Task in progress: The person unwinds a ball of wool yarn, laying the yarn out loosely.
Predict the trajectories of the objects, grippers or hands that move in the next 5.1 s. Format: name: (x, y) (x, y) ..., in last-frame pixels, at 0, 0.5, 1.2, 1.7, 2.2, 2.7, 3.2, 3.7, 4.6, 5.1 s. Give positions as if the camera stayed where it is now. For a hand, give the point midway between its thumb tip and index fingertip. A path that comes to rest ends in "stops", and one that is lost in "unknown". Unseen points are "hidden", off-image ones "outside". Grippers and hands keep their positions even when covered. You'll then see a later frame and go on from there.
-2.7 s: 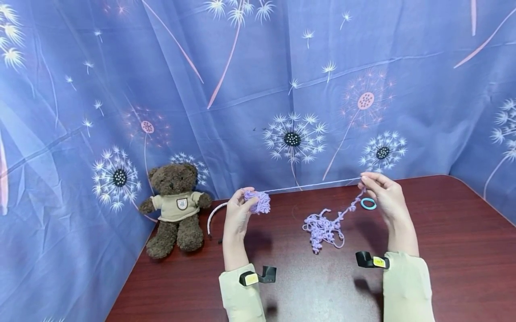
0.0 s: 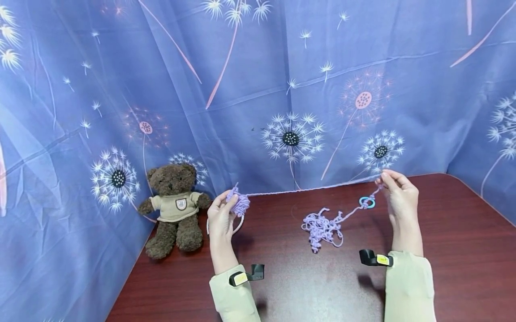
purple yarn ball: (239, 203) (251, 200) (266, 198) (269, 197) (268, 196) (272, 197) (268, 196) (258, 196) (256, 195) (248, 191)
left hand: (238, 194) (251, 191) (266, 188) (271, 188) (271, 188) (277, 188) (271, 189) (263, 190) (259, 193) (250, 191)
right hand: (384, 171) (370, 173) (292, 187) (282, 199) (282, 197) (283, 196) (290, 190) (314, 179) (356, 170) (365, 170)

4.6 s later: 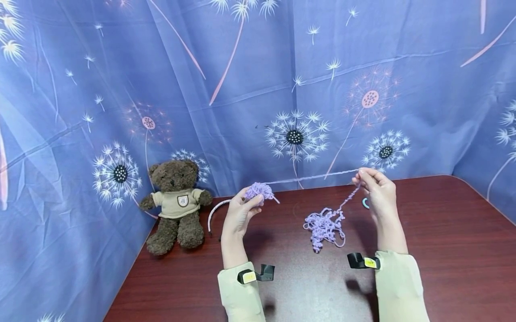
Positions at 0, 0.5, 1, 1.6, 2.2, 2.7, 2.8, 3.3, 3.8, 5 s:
purple yarn ball: (259, 193) (251, 190) (241, 189) (255, 189) (267, 188) (271, 188) (270, 188) (264, 193) (262, 194) (257, 194)
left hand: (262, 192) (253, 189) (244, 187) (259, 187) (271, 186) (273, 186) (273, 186) (264, 190) (263, 190) (259, 190)
right hand: (362, 170) (371, 170) (374, 170) (348, 174) (300, 188) (284, 194) (288, 192) (313, 180) (339, 174) (361, 172)

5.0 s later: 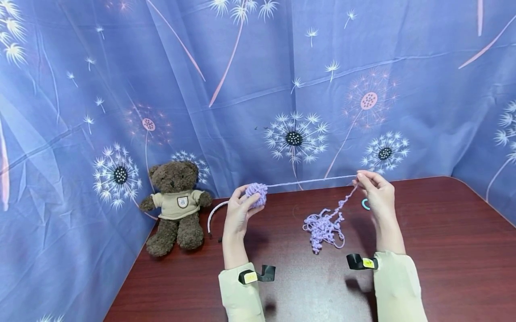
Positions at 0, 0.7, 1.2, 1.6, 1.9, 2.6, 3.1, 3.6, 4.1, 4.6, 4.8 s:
purple yarn ball: (256, 195) (246, 193) (257, 192) (268, 191) (272, 191) (263, 191) (269, 195) (278, 204) (269, 202) (260, 199) (258, 197)
left hand: (259, 191) (249, 189) (261, 190) (271, 189) (274, 189) (266, 190) (272, 193) (280, 201) (271, 194) (265, 192) (261, 190)
right hand: (360, 173) (369, 173) (348, 176) (300, 188) (278, 206) (294, 204) (313, 190) (322, 185) (339, 180) (351, 179) (350, 179)

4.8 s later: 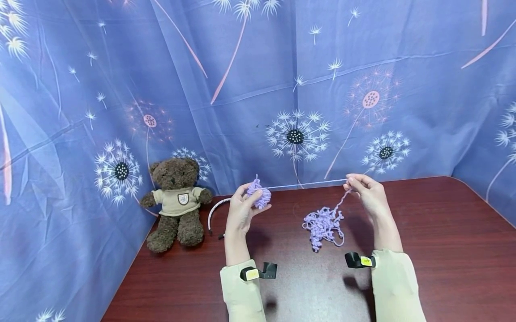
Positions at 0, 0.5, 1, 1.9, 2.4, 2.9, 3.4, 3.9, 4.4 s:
purple yarn ball: (259, 195) (254, 194) (250, 194) (288, 195) (283, 196) (276, 197) (273, 201) (263, 200) (275, 201)
left hand: (262, 188) (256, 188) (252, 188) (292, 189) (287, 189) (279, 189) (278, 193) (269, 192) (281, 194)
right hand: (351, 178) (360, 175) (368, 175) (303, 189) (296, 197) (309, 190) (334, 179) (357, 176) (330, 180)

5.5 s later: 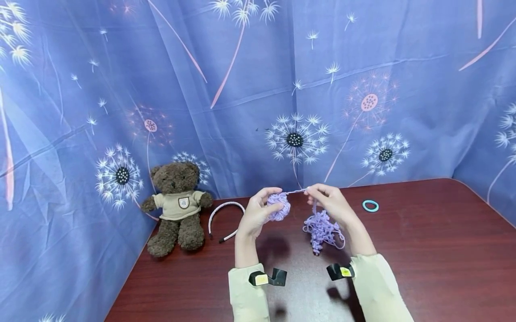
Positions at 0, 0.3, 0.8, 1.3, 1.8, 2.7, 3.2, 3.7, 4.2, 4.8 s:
purple yarn ball: (278, 207) (273, 206) (268, 206) (263, 202) (262, 198) (254, 197) (269, 196) (272, 193) (264, 192) (273, 202)
left hand: (285, 198) (280, 198) (274, 198) (268, 198) (265, 192) (254, 193) (269, 191) (271, 189) (264, 189) (274, 196)
right hand: (309, 192) (332, 182) (359, 178) (370, 177) (366, 178) (366, 179) (319, 188) (274, 211) (287, 202) (316, 184)

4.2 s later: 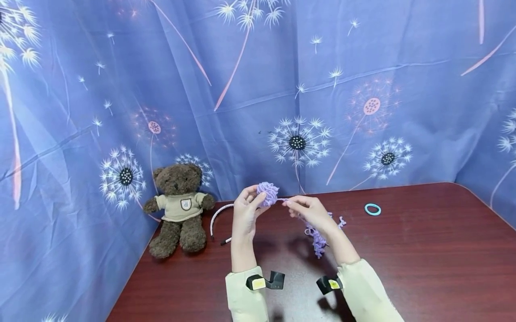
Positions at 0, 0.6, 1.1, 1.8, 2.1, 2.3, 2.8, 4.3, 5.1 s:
purple yarn ball: (267, 194) (276, 204) (271, 208) (265, 196) (259, 197) (259, 197) (268, 196) (281, 205) (290, 212)
left hand: (267, 190) (276, 198) (275, 200) (261, 195) (258, 195) (259, 195) (267, 194) (282, 202) (290, 201)
right hand: (289, 204) (318, 186) (341, 179) (354, 179) (360, 179) (362, 180) (338, 184) (301, 203) (315, 190)

